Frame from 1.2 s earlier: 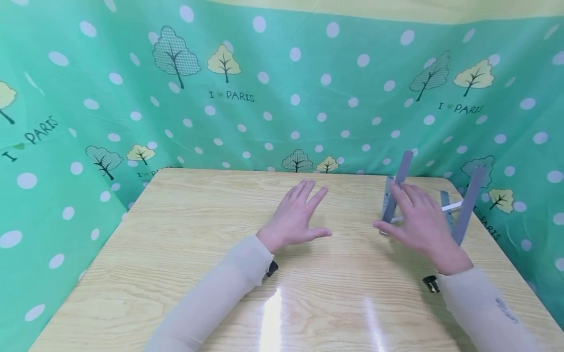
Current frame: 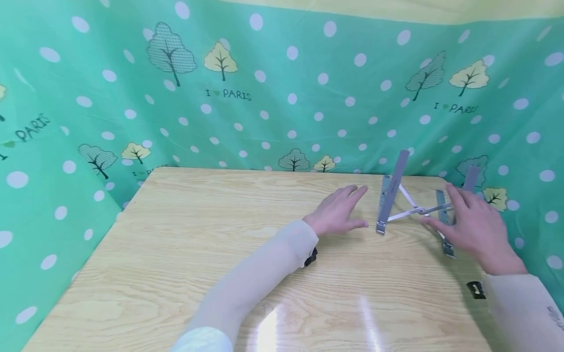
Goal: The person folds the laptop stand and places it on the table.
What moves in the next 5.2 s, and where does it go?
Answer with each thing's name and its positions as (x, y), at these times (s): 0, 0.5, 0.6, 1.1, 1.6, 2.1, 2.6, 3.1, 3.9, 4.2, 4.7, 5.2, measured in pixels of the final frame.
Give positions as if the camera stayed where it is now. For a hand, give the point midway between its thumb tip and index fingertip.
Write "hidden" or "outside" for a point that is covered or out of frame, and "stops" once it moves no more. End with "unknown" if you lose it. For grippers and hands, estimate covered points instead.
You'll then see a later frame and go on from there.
gray folding laptop stand: (420, 210) (420, 210) (420, 210) (420, 210) (420, 210) (420, 210) (419, 210) (412, 210) (402, 211) (396, 210) (393, 210) (390, 209)
left hand: (366, 205) (375, 202) (375, 201) (378, 199) (385, 199) (386, 196) (383, 196) (377, 196) (368, 197) (362, 197) (362, 193) (358, 192)
right hand: (435, 201) (453, 202) (456, 202) (465, 201) (465, 203) (465, 205) (466, 206) (458, 205) (445, 203) (436, 202) stops

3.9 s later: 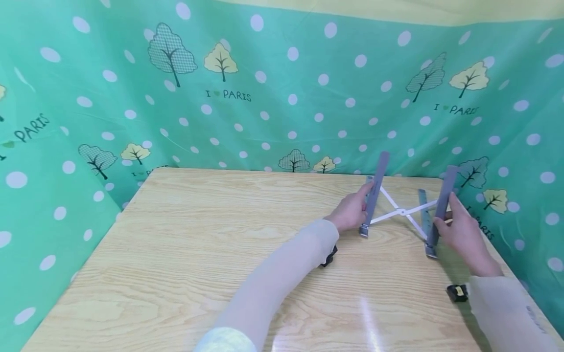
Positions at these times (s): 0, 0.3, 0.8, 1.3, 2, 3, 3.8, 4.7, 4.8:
gray folding laptop stand: (402, 212) (397, 212) (393, 211) (390, 210) (373, 209) (348, 206) (329, 205) (311, 205) (309, 205)
left hand: (368, 198) (362, 198) (362, 194) (358, 193) (340, 194) (314, 194) (295, 194) (275, 196) (272, 197)
right hand: (445, 205) (436, 203) (437, 202) (434, 203) (413, 200) (386, 194) (364, 191) (344, 190) (342, 190)

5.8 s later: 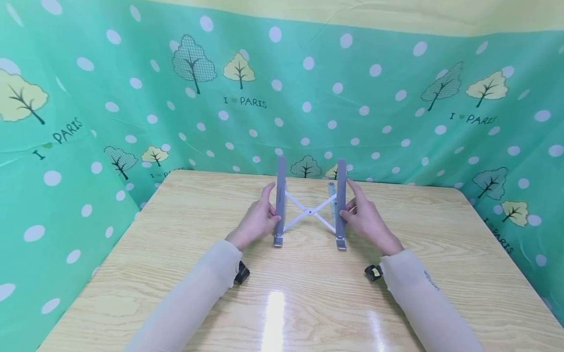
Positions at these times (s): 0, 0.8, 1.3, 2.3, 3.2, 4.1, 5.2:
left hand: (273, 201) (273, 197) (272, 198) (273, 199) (275, 202) (275, 203) (291, 211)
right hand: (344, 196) (343, 195) (343, 197) (342, 198) (337, 201) (334, 202) (318, 210)

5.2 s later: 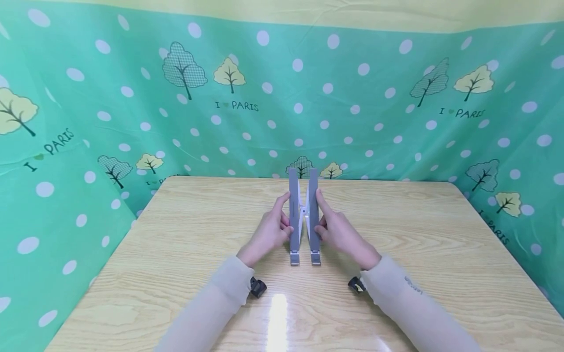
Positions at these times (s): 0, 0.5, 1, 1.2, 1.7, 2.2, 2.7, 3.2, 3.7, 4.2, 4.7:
left hand: (287, 212) (292, 215) (293, 215) (294, 213) (293, 214) (295, 213) (292, 235) (291, 248) (290, 247) (284, 243) (279, 237)
right hand: (314, 209) (309, 212) (310, 212) (311, 210) (312, 209) (312, 211) (319, 191) (311, 187) (313, 188) (316, 190) (318, 193)

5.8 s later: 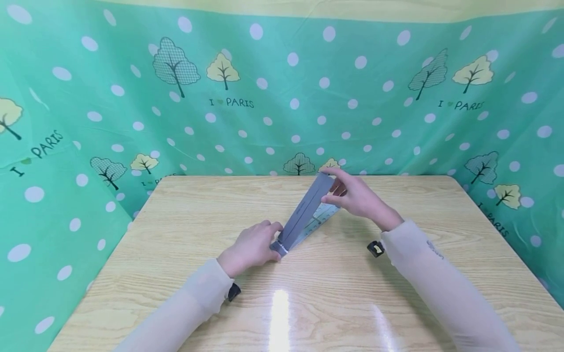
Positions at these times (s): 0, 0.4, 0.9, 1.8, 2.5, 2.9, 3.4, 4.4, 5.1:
gray folding laptop stand: (307, 214) (307, 216) (309, 216) (308, 218) (308, 220) (307, 224) (303, 230) stops
left hand: (278, 247) (273, 242) (271, 237) (261, 232) (260, 229) (261, 221) (262, 216) (266, 219) (270, 218)
right hand: (319, 185) (322, 189) (324, 195) (332, 191) (331, 202) (326, 211) (320, 221) (315, 217) (310, 224)

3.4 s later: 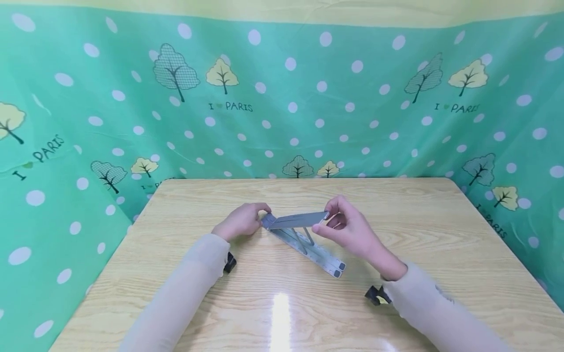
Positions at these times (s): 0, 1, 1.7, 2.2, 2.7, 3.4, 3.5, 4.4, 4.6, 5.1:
gray folding laptop stand: (301, 233) (301, 234) (300, 235) (302, 241) (303, 243) stops
left hand: (262, 219) (265, 222) (269, 221) (280, 215) (289, 214) (290, 212) (290, 211) (287, 245) stops
right hand: (318, 223) (313, 219) (308, 226) (302, 232) (301, 233) (301, 233) (303, 232) (310, 242) stops

